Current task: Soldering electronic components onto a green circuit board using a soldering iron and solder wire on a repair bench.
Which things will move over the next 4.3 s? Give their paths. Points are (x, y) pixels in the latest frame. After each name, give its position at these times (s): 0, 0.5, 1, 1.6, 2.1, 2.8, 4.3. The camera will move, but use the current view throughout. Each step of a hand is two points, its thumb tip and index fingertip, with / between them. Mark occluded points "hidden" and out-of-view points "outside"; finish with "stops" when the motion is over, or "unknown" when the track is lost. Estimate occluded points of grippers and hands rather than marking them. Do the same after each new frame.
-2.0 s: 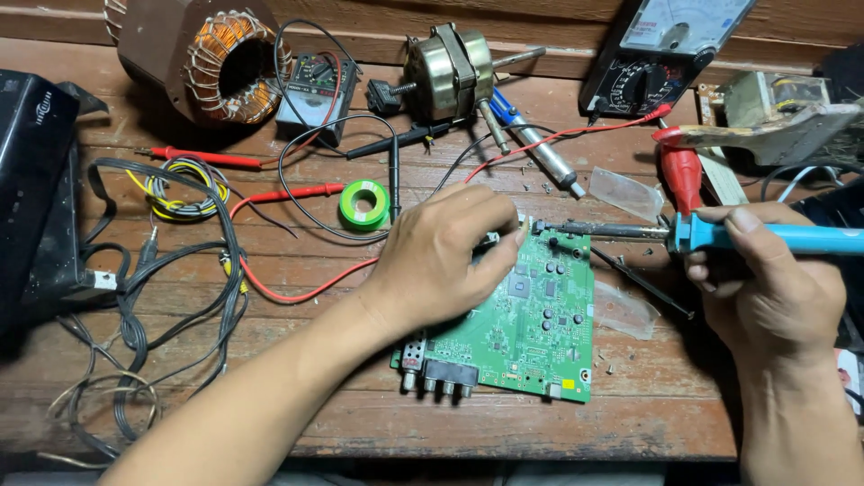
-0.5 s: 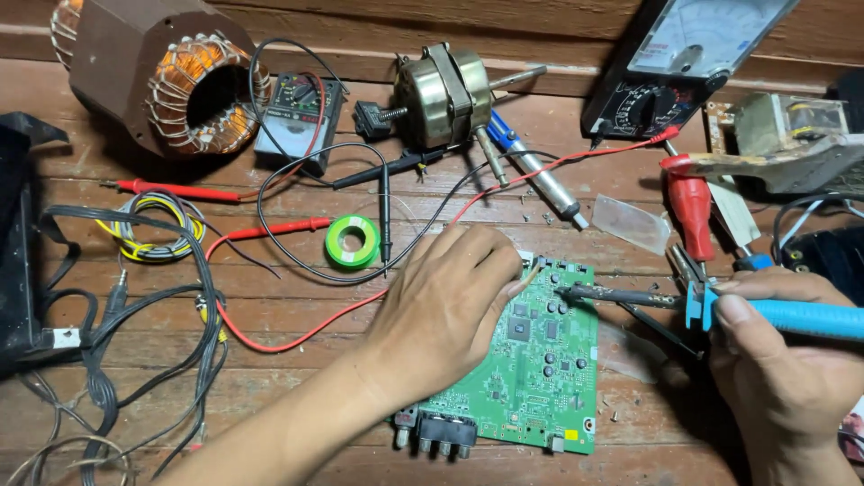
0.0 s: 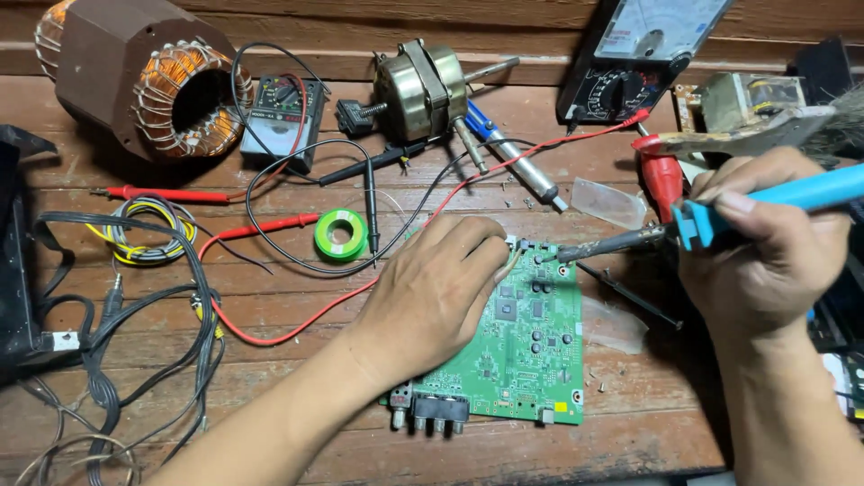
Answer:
blue-handled soldering iron: (709, 220) (674, 224) (656, 221) stops
left hand: (503, 266)/(493, 262) (466, 274)/(492, 260) (494, 268)/(494, 265) (498, 270)/(494, 266) (499, 271)/(494, 268) (489, 264)/(492, 260) (495, 263)/(495, 258)
right hand: (737, 208)/(722, 194) (693, 213)/(681, 207) (665, 212)/(658, 202) (668, 208)/(659, 195) (666, 207)/(656, 197) (663, 211)/(652, 204) (666, 211)/(661, 207)

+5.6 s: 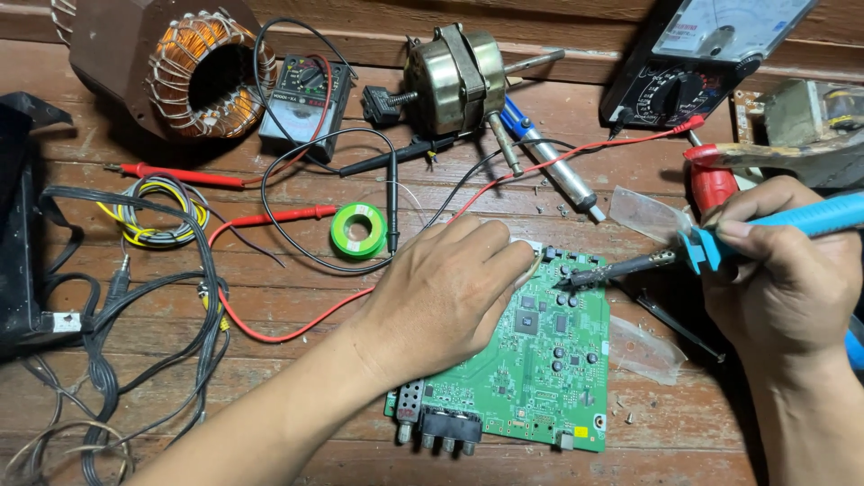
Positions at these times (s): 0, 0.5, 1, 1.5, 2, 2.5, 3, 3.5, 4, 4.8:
blue-handled soldering iron: (715, 246) (705, 240) (700, 241) (697, 245) stops
left hand: (508, 276)/(503, 275) (496, 257)/(494, 255) (516, 273)/(502, 271) stops
right hand: (739, 235)/(730, 228) (721, 216)/(726, 237) (713, 214)/(716, 233) (707, 216)/(715, 237) (701, 220)/(713, 238) (700, 220)/(709, 238) (699, 216)/(712, 247) (698, 225)/(710, 242) (704, 236)/(704, 236) (702, 234)/(707, 237)

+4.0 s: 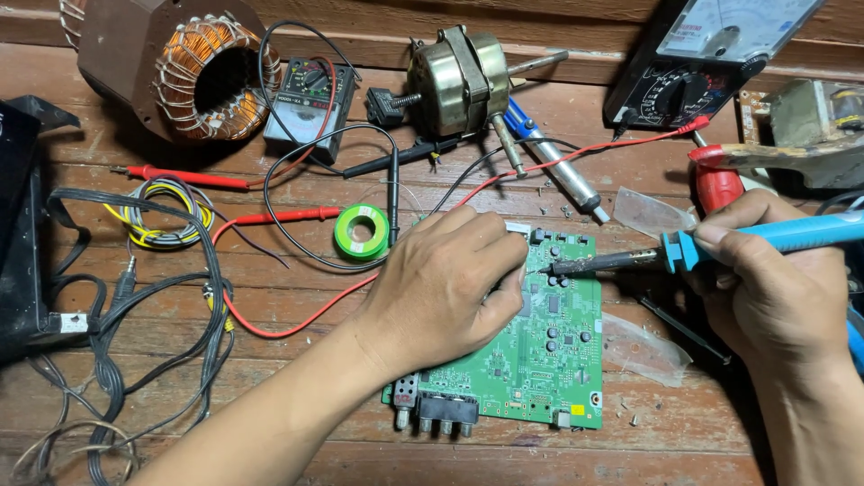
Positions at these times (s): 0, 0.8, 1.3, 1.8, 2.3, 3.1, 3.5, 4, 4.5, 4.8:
right hand: (708, 238)/(708, 238) (706, 236)/(711, 239) (703, 231)/(714, 244) (702, 232)/(716, 245) (704, 232)/(712, 245) (704, 233)/(712, 244) (705, 234)/(714, 245) (704, 232)/(715, 245) (709, 238)/(718, 249) (712, 241)/(724, 253)

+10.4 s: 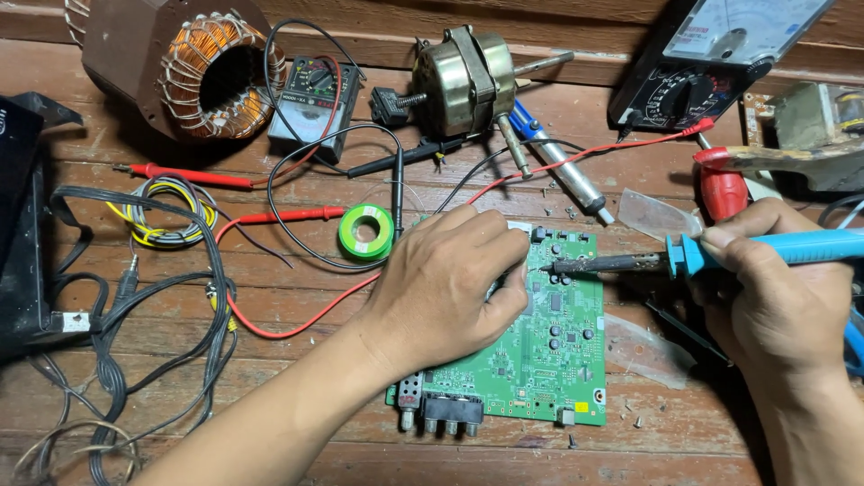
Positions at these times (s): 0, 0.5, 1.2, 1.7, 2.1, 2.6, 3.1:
right hand: (714, 238)/(722, 250) (710, 231)/(724, 254) (712, 236)/(717, 247) (719, 233)/(728, 247) (714, 239)/(717, 244) (705, 223)/(728, 257) (713, 243)/(709, 241)

